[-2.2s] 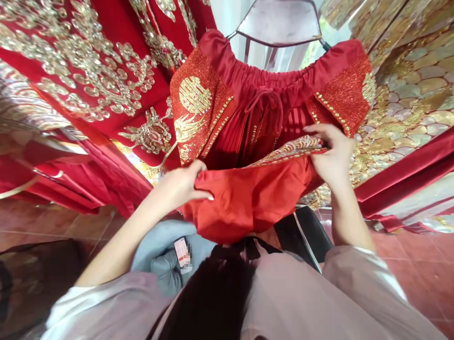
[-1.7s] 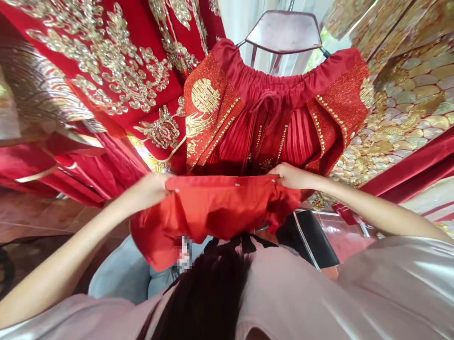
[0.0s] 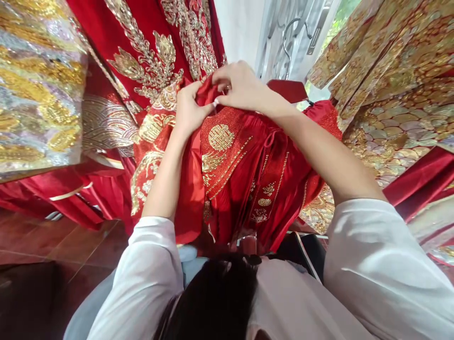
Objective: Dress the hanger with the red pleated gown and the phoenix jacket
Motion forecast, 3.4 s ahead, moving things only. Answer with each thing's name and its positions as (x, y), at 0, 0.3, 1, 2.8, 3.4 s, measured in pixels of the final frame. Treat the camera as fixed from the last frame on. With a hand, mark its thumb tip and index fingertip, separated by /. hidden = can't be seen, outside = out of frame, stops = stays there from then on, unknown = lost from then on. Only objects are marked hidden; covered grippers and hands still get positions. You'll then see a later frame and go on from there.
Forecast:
red jacket with gold phoenix embroidery: (165, 156) (177, 162) (201, 152) (226, 171) (227, 170)
right hand: (217, 100)/(214, 97) (226, 91)/(218, 86) (245, 72)/(239, 74) (268, 113)/(270, 111) (319, 97)/(310, 97)

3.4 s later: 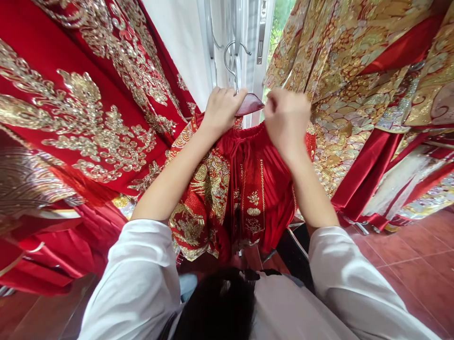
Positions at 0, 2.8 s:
red jacket with gold phoenix embroidery: (202, 189) (216, 167)
left hand: (243, 112)/(249, 91) (271, 84)/(268, 84)
right hand: (271, 103)/(264, 103) (300, 118)/(297, 125)

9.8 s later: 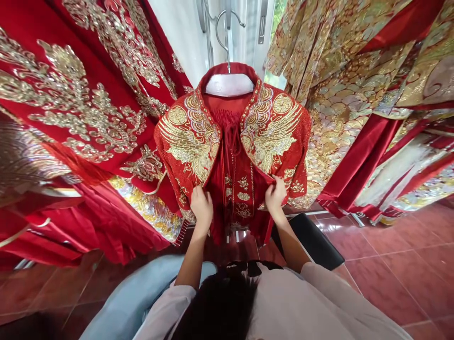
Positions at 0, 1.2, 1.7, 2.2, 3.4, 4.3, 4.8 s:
left hand: (209, 191)/(207, 184) (241, 209)/(242, 210) (225, 225)/(223, 226) (227, 226)/(223, 228) (236, 220)/(236, 219) (237, 222)/(234, 218) (239, 224)/(234, 220)
right hand: (271, 186)/(267, 175) (238, 193)/(235, 190) (247, 215)/(249, 216) (251, 218)/(254, 215) (241, 223)/(244, 216) stops

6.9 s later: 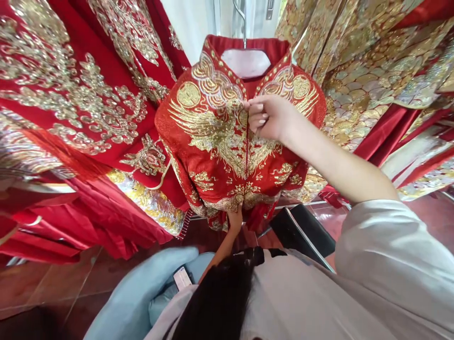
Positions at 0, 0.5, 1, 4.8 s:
red jacket with gold phoenix embroidery: (243, 142) (240, 142) (240, 144) (288, 237)
left hand: (242, 203)/(238, 202) (242, 209)/(238, 207) (233, 216)/(232, 216) unknown
right hand: (248, 109)/(246, 105) (244, 136)/(242, 142) (252, 215)/(257, 225) unknown

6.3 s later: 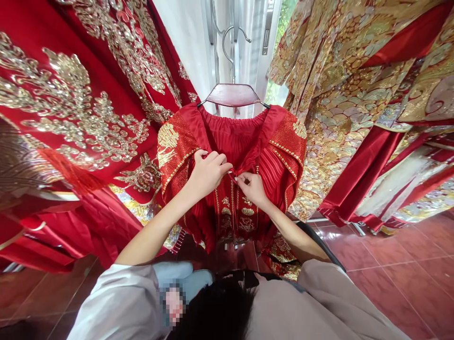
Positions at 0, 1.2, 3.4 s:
left hand: (226, 167)/(229, 169) (169, 115)/(162, 114) (178, 104)/(183, 96)

